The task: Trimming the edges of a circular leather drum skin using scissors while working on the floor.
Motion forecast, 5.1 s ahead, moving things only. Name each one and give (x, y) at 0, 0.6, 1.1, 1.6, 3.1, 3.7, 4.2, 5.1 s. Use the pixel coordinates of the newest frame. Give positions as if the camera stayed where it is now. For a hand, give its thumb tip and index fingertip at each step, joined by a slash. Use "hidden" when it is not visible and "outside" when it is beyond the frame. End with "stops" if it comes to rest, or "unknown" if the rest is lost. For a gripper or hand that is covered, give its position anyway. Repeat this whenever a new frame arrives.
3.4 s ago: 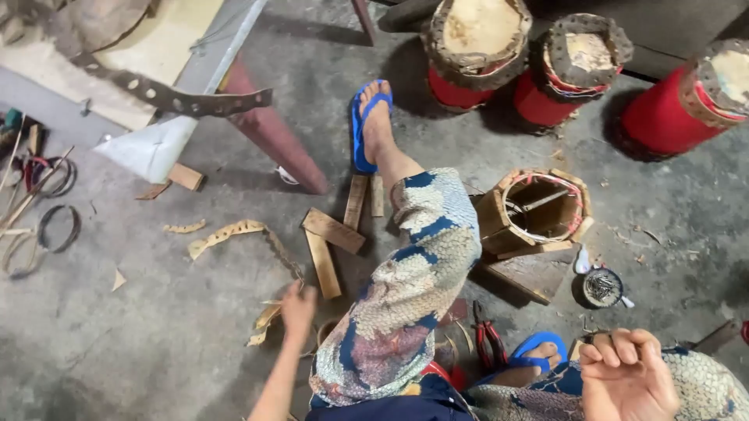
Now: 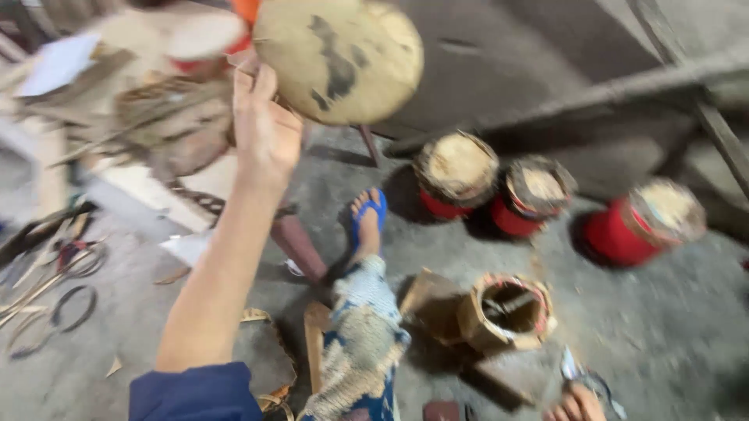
round pale yellow leather drum skin: (338, 56) (550, 312) (510, 267) (505, 293) (500, 291) (486, 283) (488, 279) (499, 298)
left hand: (269, 70)/(264, 56) (491, 326)/(506, 328) (477, 265)/(475, 253) (472, 286)/(464, 270) (468, 281)/(465, 266) (455, 277)/(455, 260) (457, 276)/(458, 260) (470, 285)/(464, 271)
right hand: (570, 385)/(570, 391) (565, 338)/(578, 311) (545, 281)/(555, 271) (545, 304)/(554, 297) (548, 301)/(554, 294) outside outside outside

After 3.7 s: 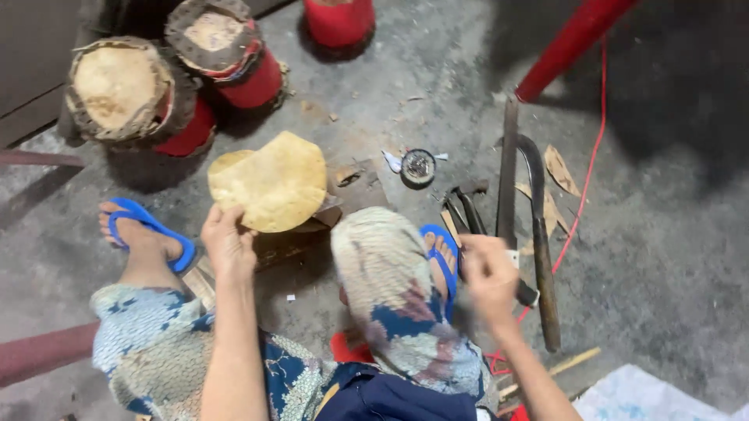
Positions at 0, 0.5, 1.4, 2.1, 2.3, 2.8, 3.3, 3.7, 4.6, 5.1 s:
large black-handled scissors: (459, 222) (459, 222) hidden hidden (523, 241) (253, 162) (218, 119) (236, 117) (306, 133) (299, 127)
left hand: (238, 208)/(225, 195) (236, 207)/(224, 194) (249, 204)/(236, 197) (252, 212)/(244, 218) (252, 218)/(246, 220) (252, 212)/(246, 215) (249, 213)/(226, 200) (235, 196)/(228, 192) (241, 193)/(241, 194) (244, 190)/(242, 192)
right hand: (473, 261)/(463, 250) (486, 275)/(484, 266) (487, 318)/(491, 307) (520, 309)/(521, 308) (547, 248)/(561, 238) (340, 185)/(353, 164) (272, 141)/(267, 119) (282, 149)/(286, 127) (344, 164)/(367, 152) (339, 167)/(363, 153)

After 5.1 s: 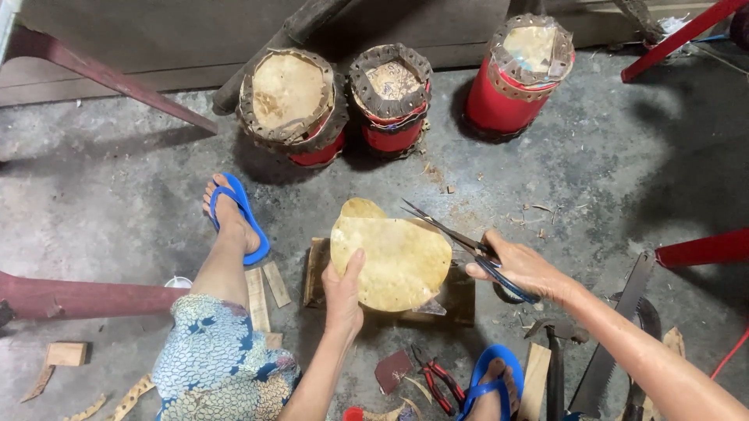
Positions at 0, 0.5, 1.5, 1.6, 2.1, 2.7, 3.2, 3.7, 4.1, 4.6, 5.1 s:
large black-handled scissors: (470, 247) (480, 248) (455, 209) (479, 216) (438, 319) (439, 303) (449, 296) (454, 284) (457, 285) (528, 256) (494, 217)
right hand: (463, 270)/(486, 259) (477, 265)/(492, 266) (445, 250)/(466, 246) (456, 253)/(479, 256) (423, 335)/(419, 337) (417, 312)/(428, 330) (431, 309)/(440, 330) (445, 294)/(449, 305) (440, 298)/(453, 321) (463, 260)/(480, 264) (436, 241)/(455, 238)

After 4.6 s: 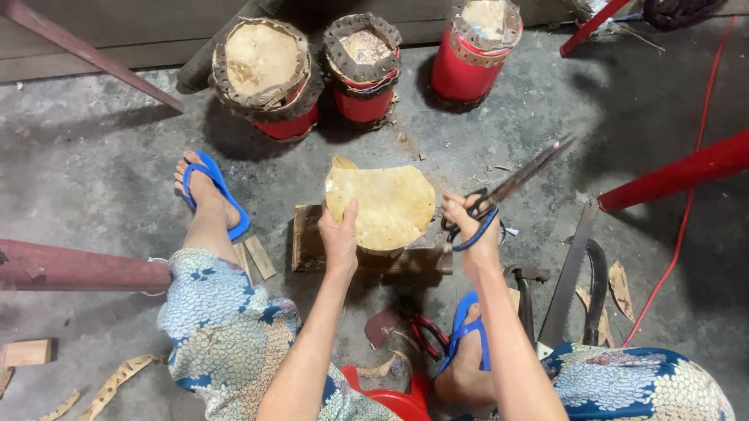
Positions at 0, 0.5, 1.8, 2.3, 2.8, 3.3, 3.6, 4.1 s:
round pale yellow leather drum skin: (380, 205) (382, 205) (385, 201) (383, 206) (383, 197) (390, 217) (392, 210) (396, 211)
large black-handled scissors: (503, 194) (472, 161) (476, 172) (457, 180) (458, 240) (412, 270) (414, 267) (491, 255)
left hand: (357, 198)/(347, 195) (359, 197)/(351, 194) (367, 197)/(340, 205) (367, 214)/(340, 213) (360, 194)/(353, 178) (380, 198)/(382, 195) (383, 192)/(395, 177) (402, 190)/(413, 139)
right hand: (447, 205)/(462, 208) (422, 190)/(438, 185) (446, 179)/(447, 185) (423, 204)/(427, 200) (423, 239)/(426, 246) (378, 282)/(385, 283) (380, 280)/(385, 277) (441, 246)/(448, 250)

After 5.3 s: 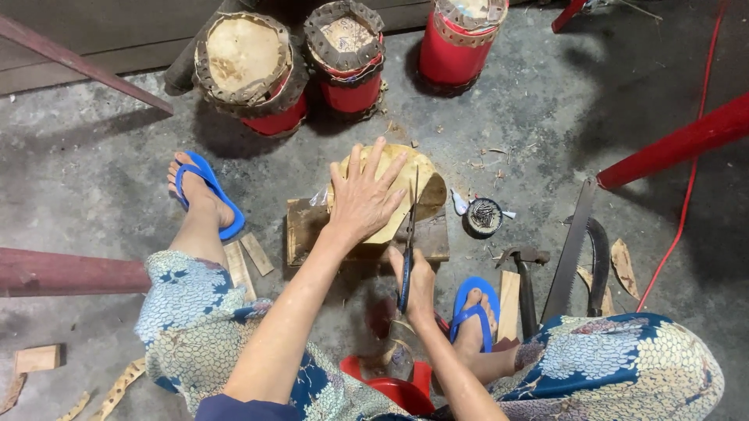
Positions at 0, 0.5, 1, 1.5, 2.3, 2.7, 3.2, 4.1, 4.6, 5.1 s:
large black-handled scissors: (410, 240) (413, 242) (417, 227) (430, 226) (443, 206) (447, 203) (448, 201) (450, 194) (450, 181) (457, 180)
left hand: (400, 191)/(403, 157) (400, 192)/(404, 157) (401, 194)/(403, 158) (403, 193)/(404, 156) (408, 196)/(386, 146) (410, 193)/(387, 148) (397, 176)/(382, 143) (398, 179)/(384, 139) (401, 178)/(378, 121) (404, 180)/(382, 120)
right hand: (387, 249)/(399, 268) (397, 255)/(404, 277) (406, 228)/(410, 251) (416, 236)/(432, 259) (430, 211)/(448, 228) (438, 218)/(460, 234) (436, 215)/(452, 235) (445, 206)/(466, 216) (445, 203)/(470, 202) (465, 197)/(484, 194)

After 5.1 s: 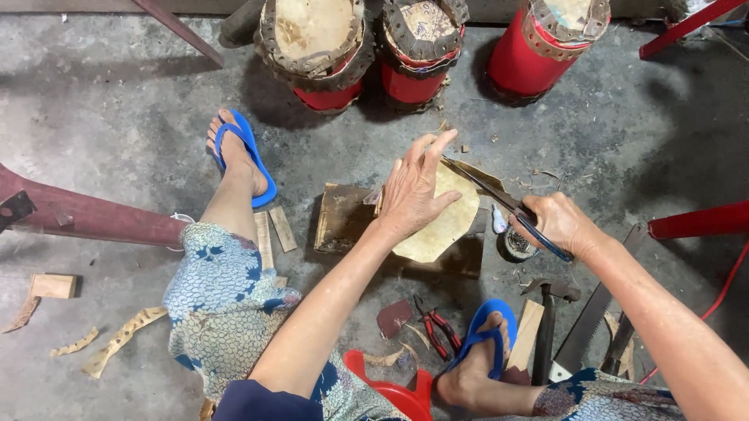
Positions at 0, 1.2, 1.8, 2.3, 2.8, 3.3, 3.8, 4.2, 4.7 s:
round pale yellow leather drum skin: (437, 210) (439, 213) (433, 214) (424, 209) (424, 208) (423, 206) (423, 205) (423, 200) (430, 202)
large black-handled scissors: (507, 205) (504, 193) (521, 170) (489, 161) (490, 160) (495, 162) (495, 162) (494, 158) (523, 178)
left hand: (456, 196)/(452, 130) (459, 198)/(450, 128) (456, 195)/(449, 164) (391, 191)/(367, 163) (405, 226)/(375, 189) (418, 168)/(424, 153) (414, 166)/(417, 146) (453, 226)/(442, 186) (457, 229)/(445, 188)
right hand: (511, 226)/(532, 226) (499, 210)/(528, 212) (476, 197)/(490, 193) (468, 199)/(486, 192) (471, 198)/(486, 191) (472, 195)/(489, 191) (473, 195)/(488, 192) (470, 195)/(487, 191) (514, 201)/(534, 200)

